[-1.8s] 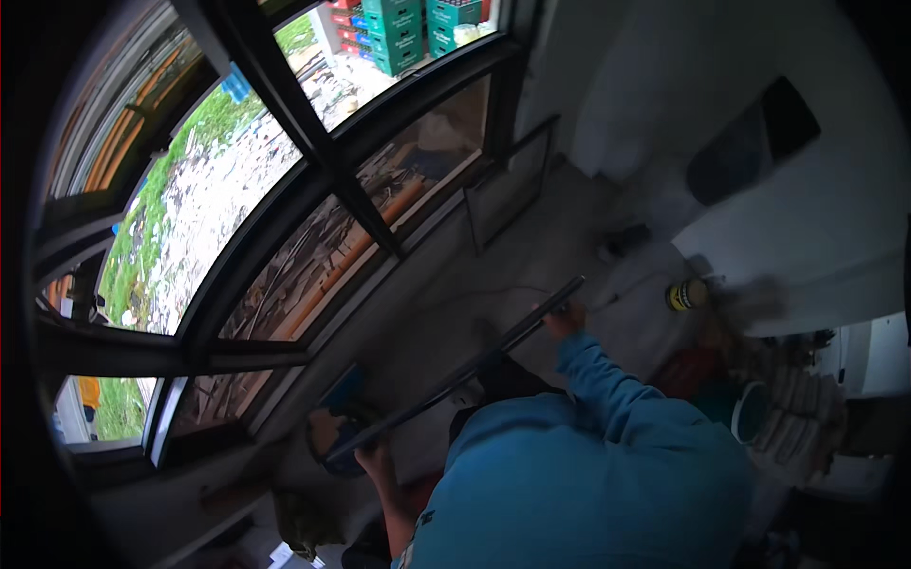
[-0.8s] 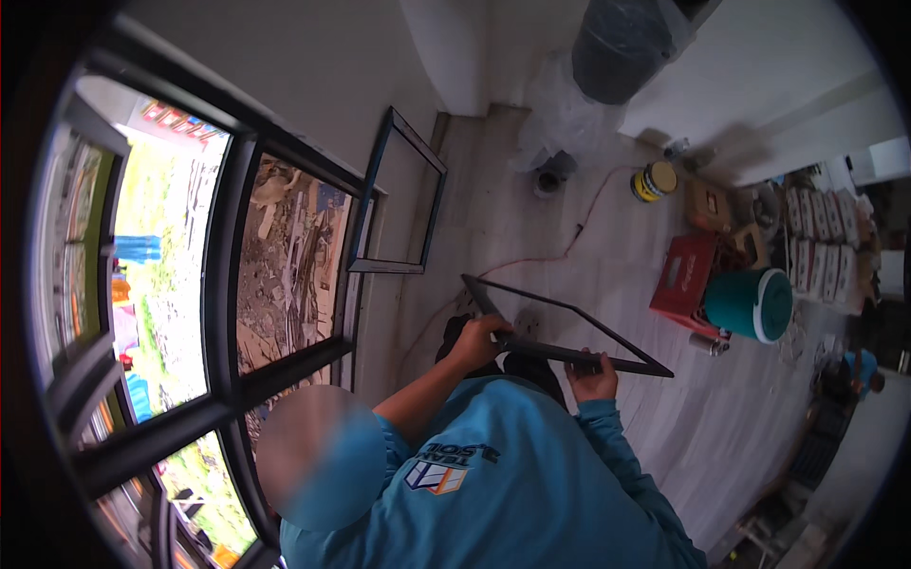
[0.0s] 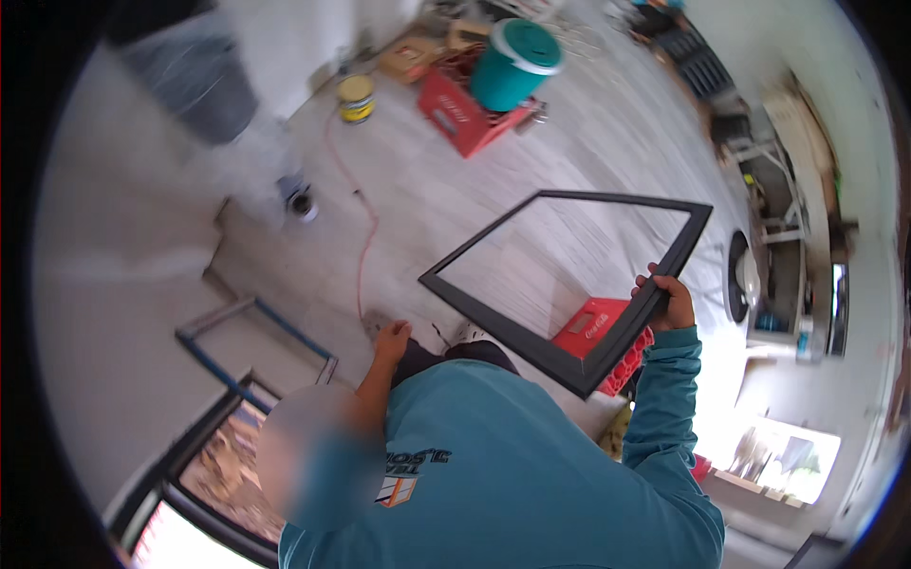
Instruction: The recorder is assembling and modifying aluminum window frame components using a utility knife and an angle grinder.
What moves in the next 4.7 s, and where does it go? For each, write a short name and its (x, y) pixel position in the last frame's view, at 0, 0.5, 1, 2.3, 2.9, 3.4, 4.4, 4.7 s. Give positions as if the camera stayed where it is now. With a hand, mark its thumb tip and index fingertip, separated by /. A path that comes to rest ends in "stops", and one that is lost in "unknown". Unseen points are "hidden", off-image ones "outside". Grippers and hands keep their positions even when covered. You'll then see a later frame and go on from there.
black aluminum window frame: (569, 277) (635, 264) (653, 198) (678, 68) (685, 32) outside outside outside
left hand: (409, 326)/(407, 323) (449, 280)/(463, 280) (496, 202)/(499, 203) (602, 70)/(605, 71) (623, 27)/(628, 28) (606, 12)/(605, 11) outside outside
right hand: (658, 279)/(651, 268) (721, 343)/(712, 316) (730, 263)/(729, 261) (747, 94)/(736, 96) (738, 61)/(731, 62) (703, 3)/(696, 4) outside outside

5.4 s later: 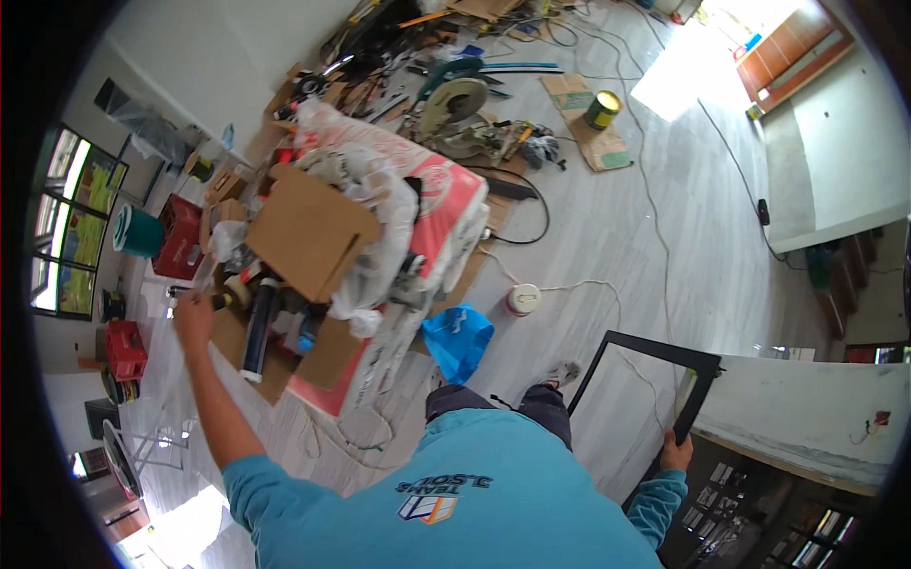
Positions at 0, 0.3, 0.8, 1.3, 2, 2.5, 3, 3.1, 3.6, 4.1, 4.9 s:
black aluminum window frame: (636, 420) (669, 377) (703, 307) (726, 175) (636, 32) (598, 39) (578, 87) (575, 93) (563, 97) (576, 99) (578, 96)
yellow and black utility knife: (215, 302) (203, 272) (491, 203) (598, 144) (619, 84) hidden hidden hidden hidden (614, 112) (618, 108)
left hand: (200, 291)/(197, 293) (183, 299)/(179, 293) (462, 204)/(457, 197) (574, 113)/(570, 116) (600, 70)/(578, 61) (614, 70)/(607, 71) (603, 90)/(602, 92) (599, 96)/(597, 99) (595, 112)/(594, 113) (594, 110)/(596, 115) (596, 104)/(596, 110)
right hand: (668, 430)/(675, 428) (695, 374)/(695, 378) (718, 312)/(719, 321) (750, 181)/(755, 194) (674, 27)/(671, 20) (594, 14)/(588, 11) (561, 71)/(551, 74) (558, 76)/(549, 80) (543, 80)/(538, 86) (571, 86)/(559, 95) (545, 145)/(533, 145)

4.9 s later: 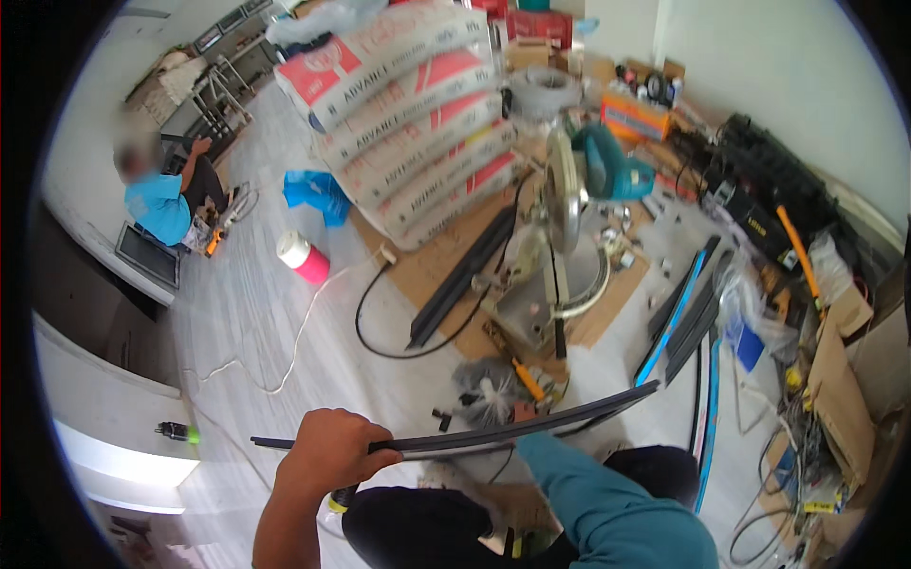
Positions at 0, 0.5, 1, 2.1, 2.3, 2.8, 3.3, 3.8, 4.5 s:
black aluminum window frame: (463, 441) (459, 382) (456, 384) (440, 466) (444, 489) (439, 475) (430, 456) (457, 439) (478, 438)
yellow and black utility knife: (342, 498) (372, 467) (377, 475) (363, 543) (368, 554) (404, 555) outside outside hidden
orange and black tape measure: (521, 407) (519, 395) (534, 477) (628, 463) (633, 465) (649, 472) (673, 481) hidden hidden
aluminum profile with blue film and hinges: (673, 313) (673, 313) (673, 313) (673, 313) (673, 313) (668, 320) (706, 280) (482, 478) (380, 552)
left hand: (395, 461)/(383, 449) (410, 403)/(388, 390) (419, 410)/(399, 399) (388, 516)/(382, 495) (384, 519)/(382, 508) (400, 505)/(393, 489) (419, 523)/(403, 498) (454, 544)/(425, 513) (489, 565)/(457, 530)
right hand: (509, 420)/(520, 401) (519, 375)/(527, 374) (535, 447)/(512, 441) (617, 467)/(639, 449) (638, 437)/(649, 428) (623, 374)/(636, 373) (707, 420)/(727, 402) (696, 505)/(707, 487) (577, 536)/(558, 539)

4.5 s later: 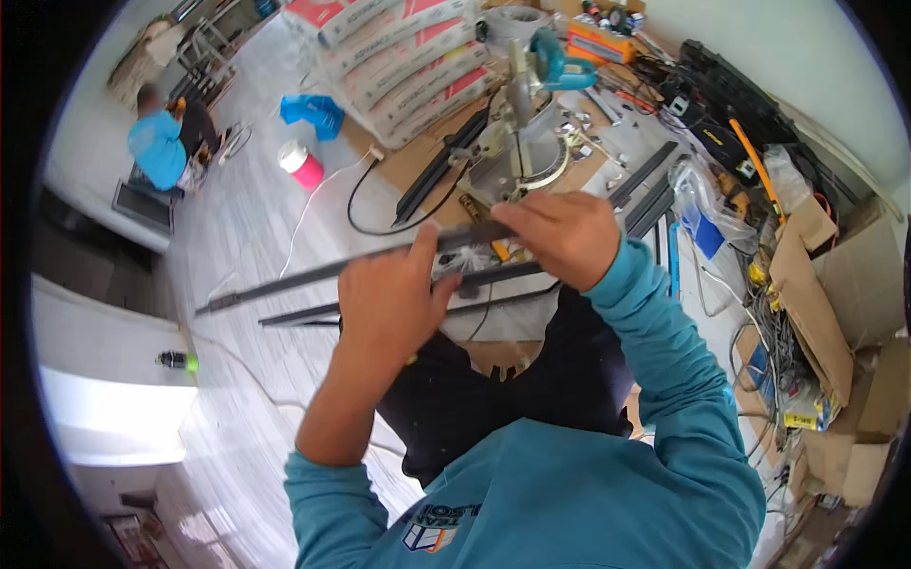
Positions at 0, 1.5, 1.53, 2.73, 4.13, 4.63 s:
black aluminum window frame: (455, 296) (455, 296) (455, 296) (455, 296) (473, 302) (460, 298)
yellow and black utility knife: hidden hidden hidden (662, 218) (658, 252) (695, 264)
aluminum profile with blue film and hinges: (363, 265) (444, 192) (453, 186) (471, 259) (473, 262) (413, 279)
left hand: (454, 282)/(428, 227) (419, 212)/(400, 209) (425, 207)/(404, 204) (452, 274)/(466, 248) (465, 265)/(453, 270) (485, 266)/(462, 276)
right hand: (524, 243)/(503, 212) (472, 293)/(465, 264) (453, 298)/(448, 262) (623, 237)/(639, 220) (619, 268)/(629, 243) (688, 249)/(683, 236)

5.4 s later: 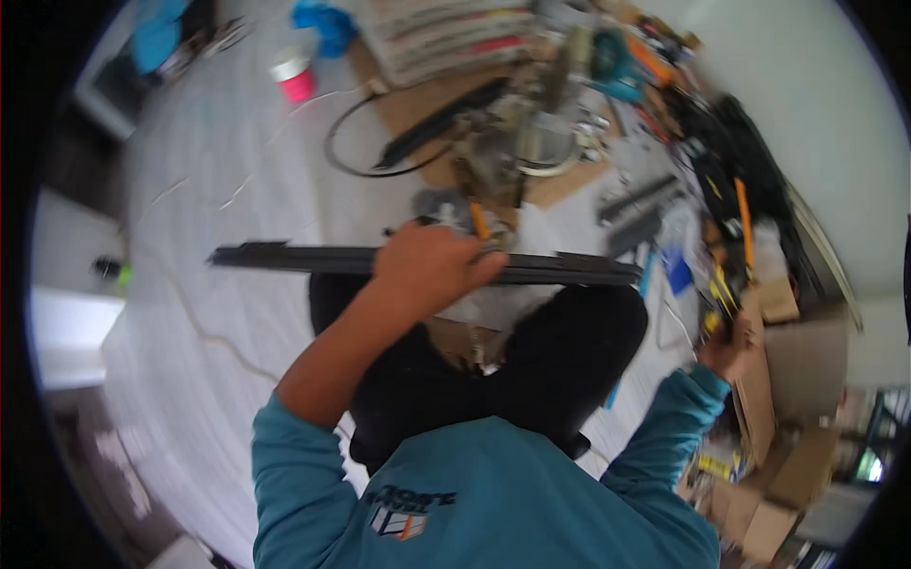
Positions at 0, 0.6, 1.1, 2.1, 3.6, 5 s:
yellow and black utility knife: (723, 306) (640, 336) (628, 335) (619, 348) (624, 344) (562, 324)
aluminum profile with blue film and hinges: (427, 259) (488, 260) (488, 262) (493, 258) (490, 262) (464, 261)
right hand: (736, 316)/(740, 315) (636, 374)/(656, 336) (626, 373)/(643, 334) (624, 395)/(637, 350) (622, 382)/(645, 342) (548, 385)/(571, 327)

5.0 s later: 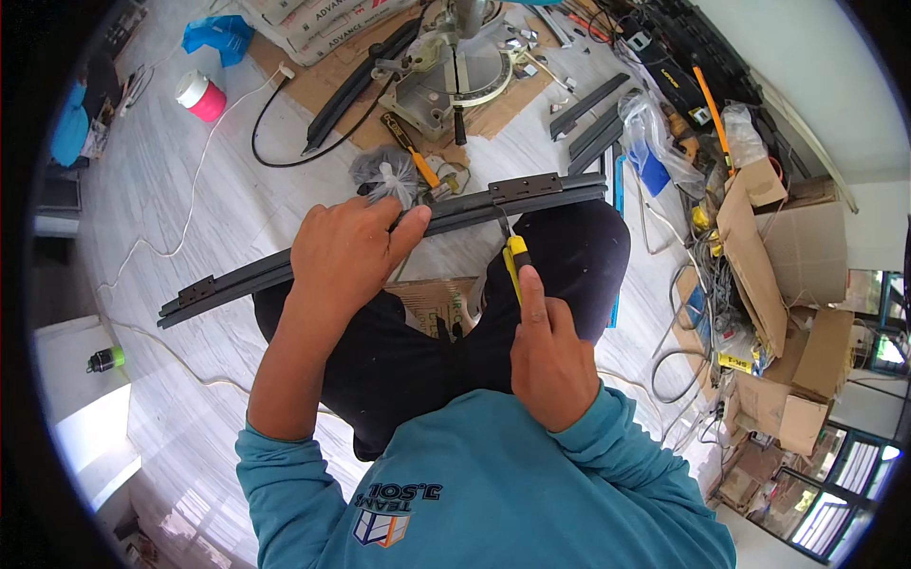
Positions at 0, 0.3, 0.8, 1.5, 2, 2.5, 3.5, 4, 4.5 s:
black aluminum window frame: (391, 245) (395, 242) (398, 251) (399, 235) (343, 252) (337, 250) (344, 246) (353, 234) (377, 234)
yellow and black utility knife: (520, 266) (519, 267) (519, 267) (633, 214) (444, 220) (506, 161) (497, 137) (487, 129) (491, 130)
aluminum profile with blue film and hinges: (387, 228) (391, 226) (390, 230) (392, 215) (323, 192) (269, 218) (315, 229) (325, 221) (357, 211)
left hand: (419, 214)/(383, 229) (420, 213)/(385, 227) (419, 214)/(380, 233) (412, 206)/(380, 223) (403, 169)/(364, 184) (365, 171)/(327, 201) (487, 205)/(433, 210) (482, 198)/(446, 209) (204, 279)/(177, 296)
right hand: (524, 338)/(530, 268) (523, 344)/(520, 271) (532, 356)/(531, 283) (596, 252)/(617, 221) (474, 225)/(464, 203) (490, 186)/(501, 155) (508, 179)/(518, 149) (521, 193)/(490, 165) (536, 195)/(514, 163)

